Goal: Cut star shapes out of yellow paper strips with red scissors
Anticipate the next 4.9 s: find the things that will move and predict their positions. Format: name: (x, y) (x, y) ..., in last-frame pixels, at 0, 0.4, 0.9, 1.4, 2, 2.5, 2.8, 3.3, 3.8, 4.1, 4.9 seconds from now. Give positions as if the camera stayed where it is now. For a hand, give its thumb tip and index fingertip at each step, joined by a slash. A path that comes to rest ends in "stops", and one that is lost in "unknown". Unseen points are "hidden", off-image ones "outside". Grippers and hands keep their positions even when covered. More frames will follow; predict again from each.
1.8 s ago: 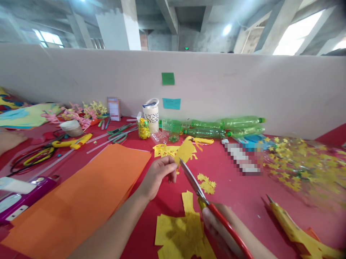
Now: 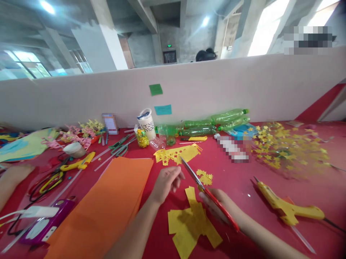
red-handled scissors: (204, 190) (202, 194) (204, 192) (204, 191) (203, 192) (202, 192) (202, 191) (200, 191) (200, 193) (200, 193) (230, 173)
yellow paper strip with ragged cut-out tail: (187, 154) (187, 165) (188, 165) (189, 168) (186, 172) (185, 171) (182, 166) (183, 161) (184, 161) (185, 162) (195, 187)
left hand: (180, 168)/(183, 180) (174, 165)/(176, 172) (175, 166)/(177, 174) (175, 166)/(177, 174) (173, 167)/(174, 176) (173, 166)/(172, 174) (173, 168)/(172, 173) (175, 167)/(176, 174) (176, 166)/(179, 171) (176, 167)/(179, 171) (189, 175)/(190, 180)
right hand: (197, 195)/(211, 205) (196, 201)/(208, 209) (198, 201)/(211, 211) (198, 198)/(214, 209) (198, 202)/(214, 211) (198, 201)/(212, 210) (198, 200)/(211, 209) (198, 195)/(209, 213) (193, 198)/(207, 214) (195, 199)/(207, 215) (211, 175)/(215, 180)

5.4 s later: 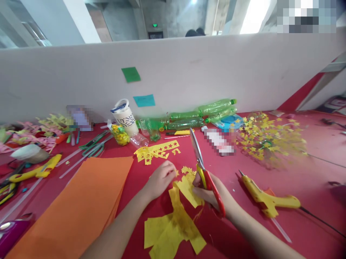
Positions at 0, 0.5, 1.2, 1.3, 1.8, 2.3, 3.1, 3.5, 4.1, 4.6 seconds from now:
red-handled scissors: (204, 170) (201, 175) (191, 173) (188, 175) (188, 195) (185, 198) stops
yellow paper strip with ragged cut-out tail: (189, 189) (186, 196) (172, 175) (162, 175) (151, 175) (156, 177) (156, 176) (156, 175) (160, 179) (162, 177)
left hand: (177, 172)/(176, 179) (180, 168)/(181, 171) (169, 171)/(166, 179) (160, 170)/(159, 176) (151, 170)/(152, 177) (156, 172)/(156, 179) (156, 171)/(157, 177) (155, 172)/(157, 177) (157, 174)/(157, 187) (159, 176)/(160, 188)
right hand: (193, 191)/(197, 186) (192, 195)/(196, 190) (180, 181)/(191, 183) (178, 187)/(190, 188) (182, 207)/(198, 212) (180, 209)/(196, 216) (178, 212)/(193, 219) (179, 212)/(191, 218) (181, 207)/(193, 219) (181, 208)/(193, 217)

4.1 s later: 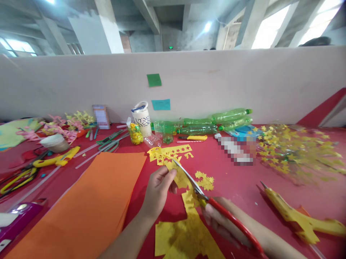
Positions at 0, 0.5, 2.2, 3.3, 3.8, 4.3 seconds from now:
yellow paper strip with ragged cut-out tail: (179, 175) (181, 174) (166, 166) (159, 164) stops
left hand: (176, 170)/(174, 183) (177, 171)/(178, 185) (172, 168)/(172, 173) (167, 165)/(167, 174) (167, 165)/(165, 178) (167, 166)/(165, 177)

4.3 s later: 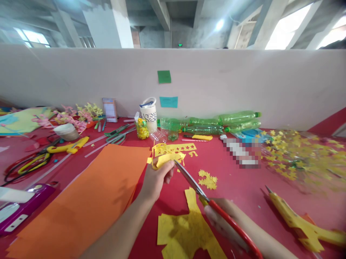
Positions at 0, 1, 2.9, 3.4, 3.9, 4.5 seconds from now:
yellow paper strip with ragged cut-out tail: (165, 159) (168, 159) hidden (172, 165) (162, 152) (168, 153)

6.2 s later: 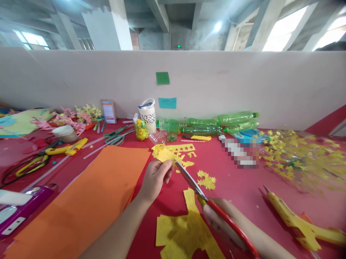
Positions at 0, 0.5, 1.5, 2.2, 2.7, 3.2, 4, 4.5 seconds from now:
yellow paper strip with ragged cut-out tail: (167, 155) (168, 161) (168, 153) (173, 152) (178, 151) (181, 154) (181, 154) (178, 158)
left hand: (171, 160)/(171, 174) (176, 163)/(178, 178) (173, 161)/(174, 171) (172, 159)/(169, 169) (174, 160)/(174, 169) (174, 162)/(173, 172) (173, 161)/(172, 172) (173, 164)/(174, 175)
right hand: (199, 210)/(216, 223) (203, 208)/(208, 226) (202, 207)/(215, 223) (198, 211)/(215, 230) (199, 207)/(212, 226) (199, 213)/(212, 230) (197, 211)/(215, 227) (200, 209)/(217, 224)

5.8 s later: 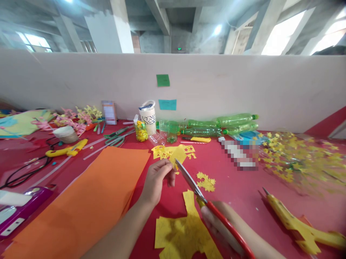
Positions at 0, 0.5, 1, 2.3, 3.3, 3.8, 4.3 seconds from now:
yellow paper strip with ragged cut-out tail: (178, 156) (180, 163) (183, 166) (183, 168) (185, 164) stops

